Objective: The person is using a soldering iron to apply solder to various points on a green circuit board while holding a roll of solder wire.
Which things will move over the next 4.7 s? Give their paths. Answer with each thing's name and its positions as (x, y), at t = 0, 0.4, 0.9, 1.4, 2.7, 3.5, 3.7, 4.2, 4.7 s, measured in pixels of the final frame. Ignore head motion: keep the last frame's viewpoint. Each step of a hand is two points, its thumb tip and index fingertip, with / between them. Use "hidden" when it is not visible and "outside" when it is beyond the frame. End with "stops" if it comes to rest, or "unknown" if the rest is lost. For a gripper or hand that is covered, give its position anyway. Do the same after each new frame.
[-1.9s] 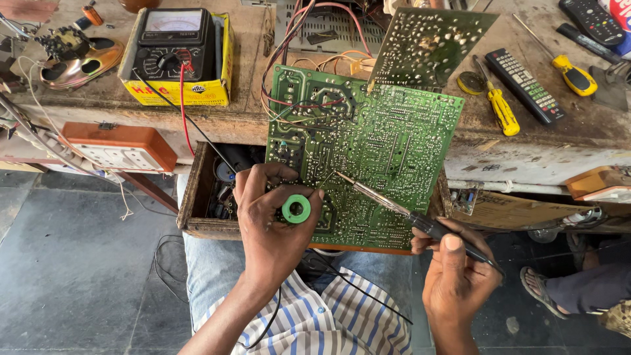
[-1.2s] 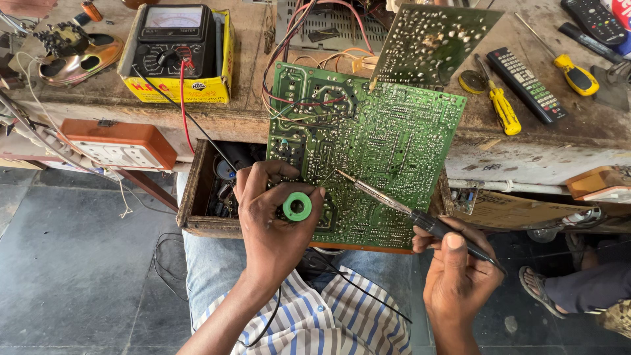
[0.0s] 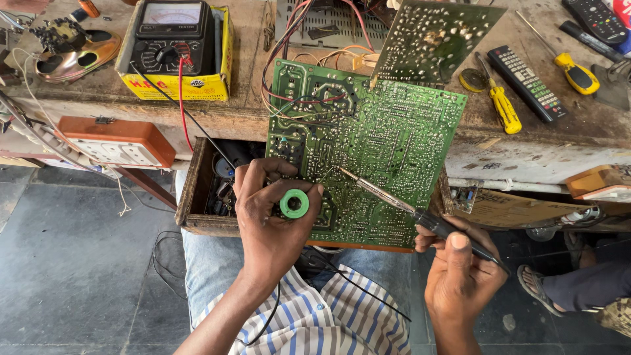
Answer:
black-handled soldering iron: (419, 214) (416, 215) (416, 213) (420, 214) (420, 207) (568, 162) (576, 122) (536, 106) (442, 195)
green spool of solder wire: (294, 203) (294, 203) (294, 203) (294, 204) (291, 203) (201, 190) (200, 190) (193, 197) (192, 195)
left hand: (318, 191)/(310, 188) (317, 191)/(310, 188) (317, 191)/(310, 188) (318, 191)/(309, 188) (315, 190)/(307, 187) (231, 172)/(224, 173) (228, 172)/(220, 173) (223, 176)/(215, 174) (221, 176)/(215, 176)
right hand: (455, 235)/(446, 219) (453, 235)/(446, 217) (450, 234)/(445, 217) (457, 234)/(447, 219) (460, 224)/(450, 209) (604, 196)/(581, 186) (611, 138)/(607, 130) (567, 115)/(564, 114) (502, 200)/(481, 194)

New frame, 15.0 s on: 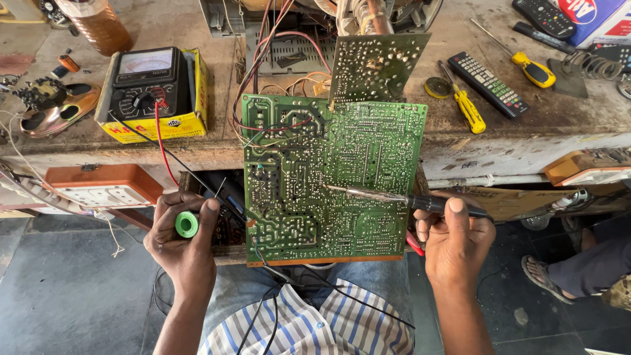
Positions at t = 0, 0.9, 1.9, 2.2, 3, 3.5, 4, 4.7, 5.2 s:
right hand: (455, 202)/(436, 202) (447, 210)/(432, 201) (450, 211)/(435, 204) (447, 212)/(433, 204) (450, 212)/(435, 205) (449, 213)/(433, 205) (447, 211)/(433, 204) (449, 211)/(433, 204) (452, 210)/(434, 203)

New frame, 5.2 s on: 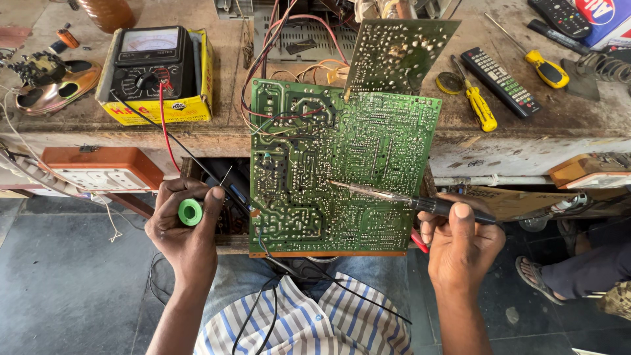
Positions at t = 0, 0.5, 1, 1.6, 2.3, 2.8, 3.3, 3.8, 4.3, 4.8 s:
right hand: (462, 207)/(443, 199) (458, 210)/(441, 201) (455, 210)/(439, 200) (455, 212)/(439, 202) (466, 209)/(450, 200) (466, 207)/(448, 200) (475, 221)/(457, 210) (463, 221)/(447, 211) (463, 221)/(447, 211) (457, 223)/(442, 209)

